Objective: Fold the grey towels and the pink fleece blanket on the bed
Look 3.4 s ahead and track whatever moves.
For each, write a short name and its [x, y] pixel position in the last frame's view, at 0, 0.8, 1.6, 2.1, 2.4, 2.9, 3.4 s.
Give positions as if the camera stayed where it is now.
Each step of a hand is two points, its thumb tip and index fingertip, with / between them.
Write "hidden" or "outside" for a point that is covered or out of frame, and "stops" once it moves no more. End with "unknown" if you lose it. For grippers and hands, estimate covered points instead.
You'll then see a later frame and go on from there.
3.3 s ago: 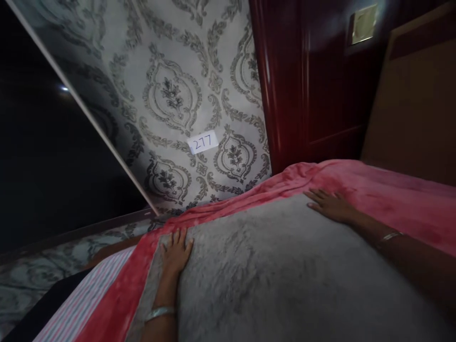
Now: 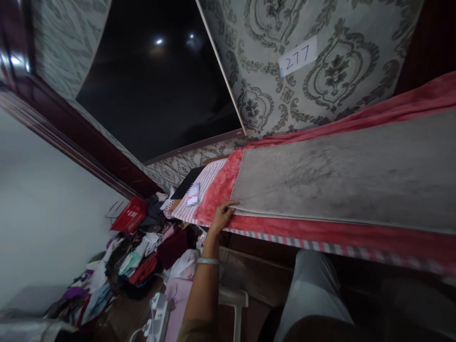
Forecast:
grey towel: [331, 178] [350, 177] [359, 172] [392, 167] stops
left hand: [235, 209]/[238, 204] [234, 203]/[235, 204] [233, 203]/[236, 202] [311, 203]/[307, 185] [308, 201]/[305, 184] [311, 193]/[304, 176] [306, 198]/[296, 182]

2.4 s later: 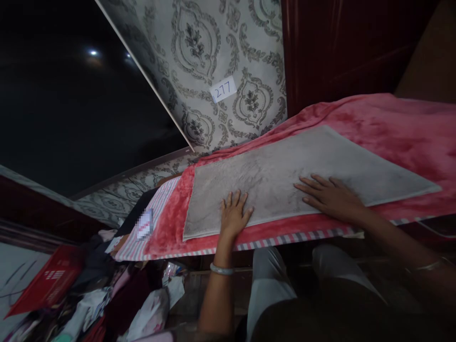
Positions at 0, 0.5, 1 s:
right hand: [301, 198]/[293, 186] [280, 192]/[274, 179] [268, 208]/[262, 194]

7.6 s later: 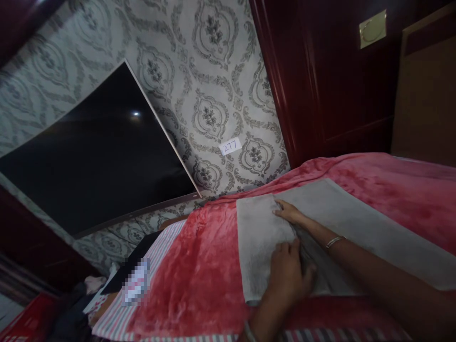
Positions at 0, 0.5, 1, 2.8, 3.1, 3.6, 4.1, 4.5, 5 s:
grey towel: [313, 233] [312, 233] [312, 233] [284, 239] [283, 237] [283, 237] [282, 235] stops
left hand: [314, 267]/[298, 239] [325, 303]/[319, 269] [298, 281]/[286, 251] [258, 224]/[254, 219] [267, 216]/[256, 208] [263, 217]/[259, 208] [265, 219]/[259, 206] stops
right hand: [274, 212]/[270, 201] [277, 213]/[272, 199] [265, 228]/[265, 215] [292, 273]/[271, 259] [310, 275]/[286, 257] [287, 276]/[271, 265] [287, 267]/[277, 250] [293, 280]/[282, 259] [289, 281]/[277, 269]

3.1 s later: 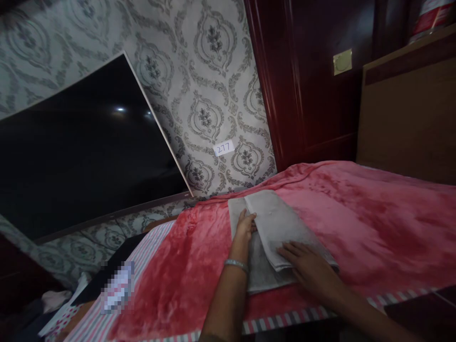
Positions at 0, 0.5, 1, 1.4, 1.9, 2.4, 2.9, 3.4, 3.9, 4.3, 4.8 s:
left hand: [258, 214]/[247, 208] [254, 216]/[249, 208] [256, 218]/[249, 206] [255, 220]/[250, 207] [255, 219]/[249, 207] [253, 219]/[249, 209] [252, 204]/[245, 199] [256, 197]/[254, 194] [278, 207]/[274, 199] [277, 211]/[272, 203] [269, 223]/[266, 214]
right hand: [296, 266]/[275, 251] [277, 268]/[261, 259] [278, 258]/[268, 243] [282, 271]/[272, 253] [278, 272]/[267, 262] [268, 250]/[263, 239] [269, 261]/[256, 242] [271, 261]/[256, 239] [271, 261]/[257, 241] [271, 261]/[258, 243] [278, 287]/[265, 260]

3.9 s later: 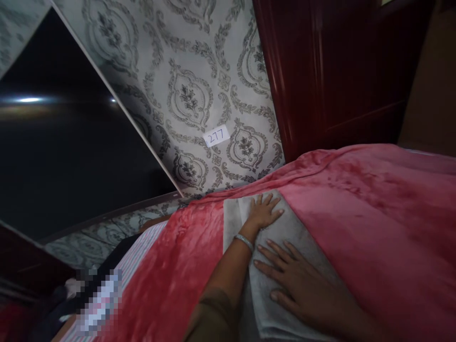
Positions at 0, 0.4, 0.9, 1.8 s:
grey towel: [274, 247] [274, 247] [274, 247] [278, 256]
left hand: [284, 211]/[279, 199] [282, 218]/[275, 204] [270, 235]/[267, 220] [226, 317]/[261, 310]
right hand: [271, 296]/[253, 263] [271, 293]/[256, 264] [280, 339]/[263, 290] [376, 323]/[334, 284]

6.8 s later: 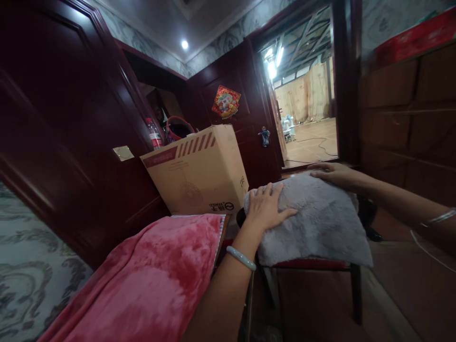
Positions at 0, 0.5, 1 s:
left hand: [298, 209]/[282, 184] [308, 207]/[292, 184] [290, 216]/[276, 185]

